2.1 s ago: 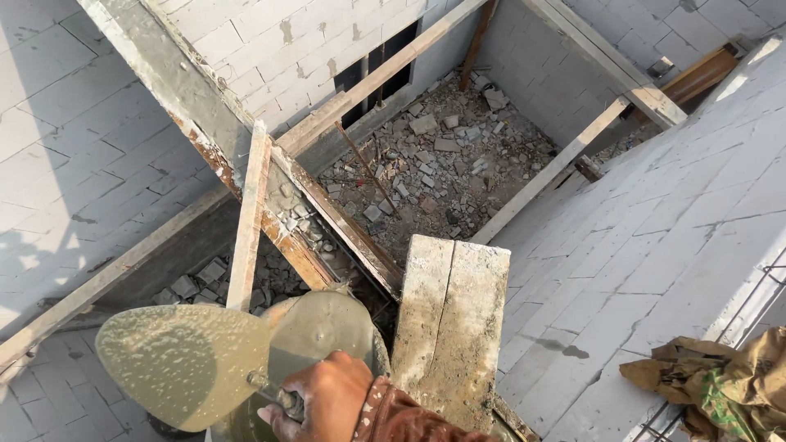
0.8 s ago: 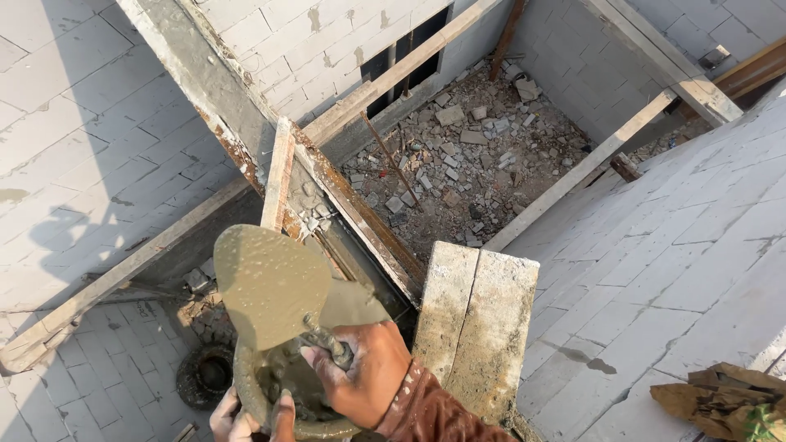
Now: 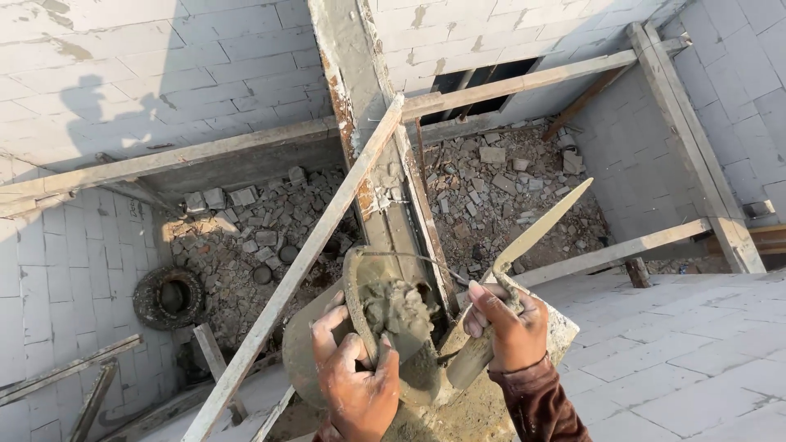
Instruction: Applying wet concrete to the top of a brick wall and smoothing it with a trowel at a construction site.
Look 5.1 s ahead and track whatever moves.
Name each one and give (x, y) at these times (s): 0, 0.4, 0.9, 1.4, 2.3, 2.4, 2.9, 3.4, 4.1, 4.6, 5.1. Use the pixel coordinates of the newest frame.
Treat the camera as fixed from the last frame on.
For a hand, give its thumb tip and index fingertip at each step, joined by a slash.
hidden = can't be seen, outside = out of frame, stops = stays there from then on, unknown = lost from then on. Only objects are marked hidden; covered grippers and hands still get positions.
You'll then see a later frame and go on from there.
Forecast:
steel trowel with wooden handle: (516, 252) (532, 230) (565, 314) (583, 344) (556, 310) (512, 306) (455, 296) (446, 320) (438, 251) (453, 258) (482, 296)
cement-coated bucket with wire handle: (366, 334) (361, 268) (404, 321) (423, 345) (439, 363) (432, 355) (423, 300) (448, 290) (263, 300) (377, 169) (129, 319)
left hand: (386, 339)/(374, 352) (422, 281)/(404, 291) (458, 353)/(444, 352) (458, 384)/(444, 387) (337, 327)/(333, 332) (350, 327)/(343, 322) (407, 334)/(399, 338) (414, 281)/(391, 288) (291, 271)/(279, 278) (320, 172)/(301, 177) (115, 309)/(102, 321)
right hand: (480, 292)/(474, 292) (490, 253)/(485, 252) (527, 318)/(519, 317) (544, 350)/(536, 344) (534, 366)/(541, 376) (516, 384)/(526, 372) (470, 311)/(472, 308) (475, 325)/(453, 339) (479, 317)/(484, 283) (518, 275)/(495, 300) (530, 317)/(520, 305)

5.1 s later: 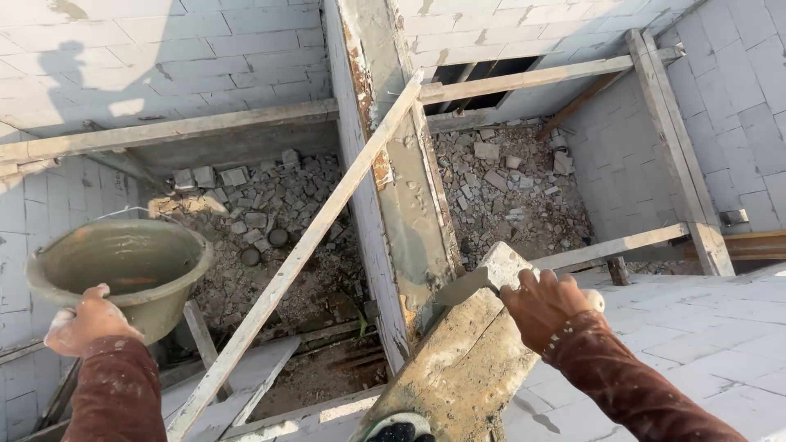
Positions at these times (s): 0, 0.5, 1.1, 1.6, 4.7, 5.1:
steel trowel with wooden handle: (479, 285) (462, 255) (442, 234) (437, 197) hidden hidden
cement-coated bucket with wire handle: (123, 276) (200, 325) (249, 348) (249, 353) hidden hidden
wide cracked cement-stained plank: (464, 362) (464, 362) (464, 362) (464, 362) (432, 375) (509, 365)
left hand: (97, 266)/(83, 277) (179, 323)/(176, 347) (231, 362)/(218, 366) (229, 360)/(216, 363) (445, 279)/(426, 239) (485, 294)/(476, 236)
right hand: (525, 309)/(516, 296) (512, 281)/(511, 266) (489, 248)/(484, 229) (485, 225)/(476, 206) unknown

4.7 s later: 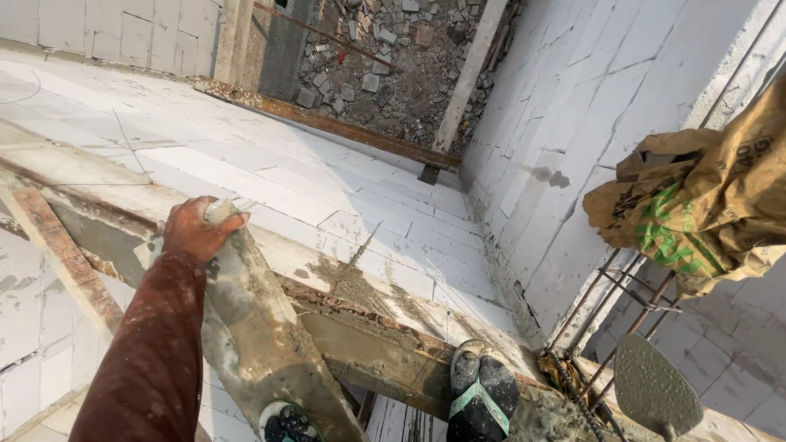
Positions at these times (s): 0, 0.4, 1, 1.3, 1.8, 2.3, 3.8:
steel trowel with wooden handle: hidden hidden (465, 341) (472, 341) (459, 348) (442, 319) (428, 285)
wide cracked cement-stained plank: (258, 338) (252, 292) stops
left hand: (246, 219)/(206, 201) (249, 213)/(200, 164) (275, 290)/(240, 237) (279, 293)/(245, 229) (279, 287)/(240, 229) (278, 289)/(241, 235) (277, 295)/(244, 239)

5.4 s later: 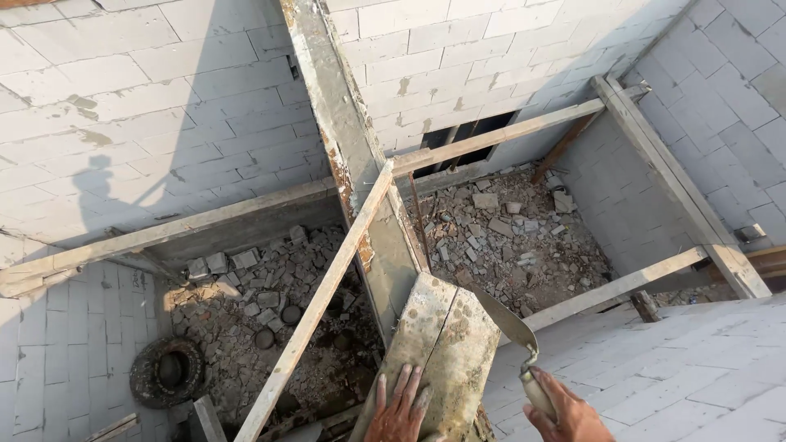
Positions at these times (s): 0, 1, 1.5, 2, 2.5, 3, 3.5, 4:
steel trowel with wooden handle: hidden (409, 266) (407, 290) (423, 284) (403, 264) (406, 263) (404, 305) (397, 315)
left hand: (429, 415)/(427, 395) (440, 433)/(435, 406) (443, 438)/(438, 406) (444, 440)/(437, 410) (439, 430)/(441, 410) (441, 428)/(443, 412) stops

